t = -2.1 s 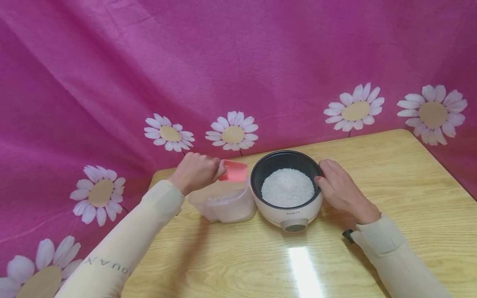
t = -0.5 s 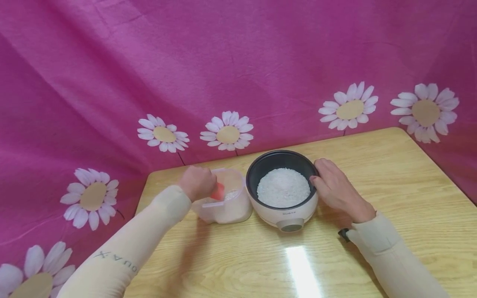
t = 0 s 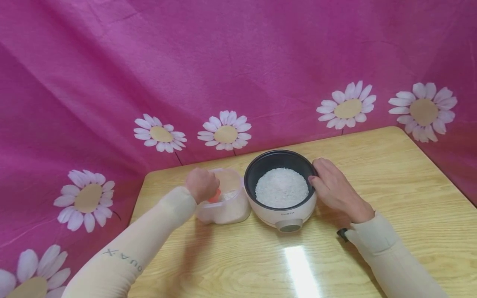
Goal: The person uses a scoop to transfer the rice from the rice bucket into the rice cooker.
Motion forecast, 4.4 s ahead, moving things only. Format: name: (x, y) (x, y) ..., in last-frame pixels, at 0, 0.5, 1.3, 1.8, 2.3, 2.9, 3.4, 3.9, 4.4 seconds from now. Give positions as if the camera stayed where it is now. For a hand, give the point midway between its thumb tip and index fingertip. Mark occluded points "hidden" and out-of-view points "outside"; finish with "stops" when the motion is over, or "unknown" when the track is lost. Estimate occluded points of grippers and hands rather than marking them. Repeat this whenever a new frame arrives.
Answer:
pink plastic rice scoop: (215, 196) (216, 199) (217, 200) (220, 200) (222, 200) (225, 200) (228, 199) (230, 197) (230, 193)
left hand: (211, 187) (212, 191) (217, 197) (217, 197) (220, 198) (222, 198) (224, 198) (225, 196) (225, 191)

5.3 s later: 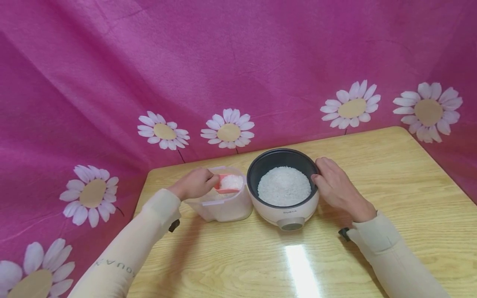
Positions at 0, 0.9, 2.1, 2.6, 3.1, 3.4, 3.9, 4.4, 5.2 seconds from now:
pink plastic rice scoop: (229, 184) (222, 180) (231, 169) (243, 168) (247, 170) (247, 171) (246, 170) (247, 169) (241, 163)
left hand: (222, 183) (212, 181) (218, 169) (230, 168) (236, 170) (237, 170) (236, 169) (235, 165) (229, 159)

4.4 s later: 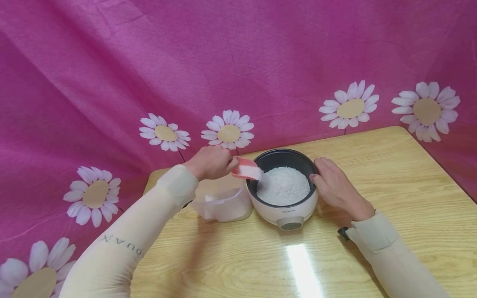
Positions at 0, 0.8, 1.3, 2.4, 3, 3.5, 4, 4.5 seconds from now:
pink plastic rice scoop: (246, 169) (240, 163) (223, 164) (206, 189) (207, 193) (209, 194) (213, 194) (210, 198)
left hand: (234, 165) (228, 159) (211, 160) (198, 183) (201, 189) (204, 189) (210, 189) (208, 187)

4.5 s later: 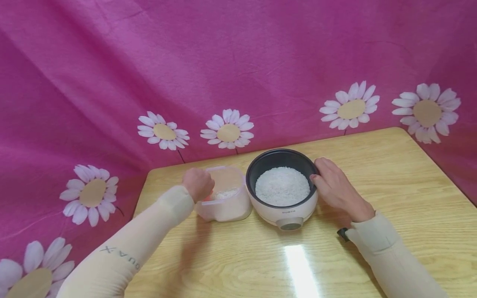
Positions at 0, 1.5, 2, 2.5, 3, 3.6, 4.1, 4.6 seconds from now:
pink plastic rice scoop: (209, 198) (217, 201) (223, 198) (228, 196) (229, 196) stops
left hand: (207, 187) (217, 196) (219, 194) (225, 194) (227, 195) stops

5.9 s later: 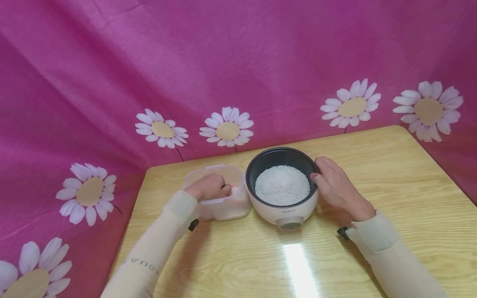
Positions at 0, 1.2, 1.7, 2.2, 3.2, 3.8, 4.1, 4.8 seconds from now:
pink plastic rice scoop: (233, 191) (228, 183) (225, 181) (221, 179) (222, 168) (242, 161) (250, 163) (263, 167)
left hand: (231, 191) (222, 182) (217, 179) (214, 177) (210, 170) (229, 162) (237, 162) (249, 164)

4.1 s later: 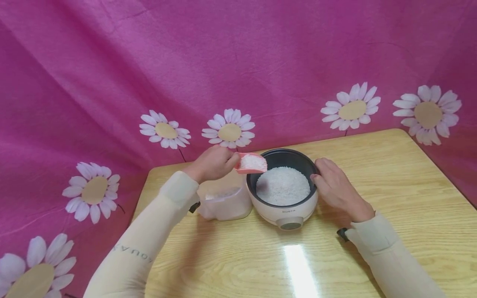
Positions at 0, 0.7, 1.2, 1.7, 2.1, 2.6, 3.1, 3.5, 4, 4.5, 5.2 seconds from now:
pink plastic rice scoop: (251, 164) (263, 167) (269, 170) (270, 171) (268, 170) (262, 168) (240, 163) (222, 167) (213, 179) (212, 191) (215, 195)
left hand: (238, 163) (250, 164) (258, 167) (256, 164) (256, 163) (249, 162) (227, 158) (211, 163) (205, 174) (208, 185) (214, 191)

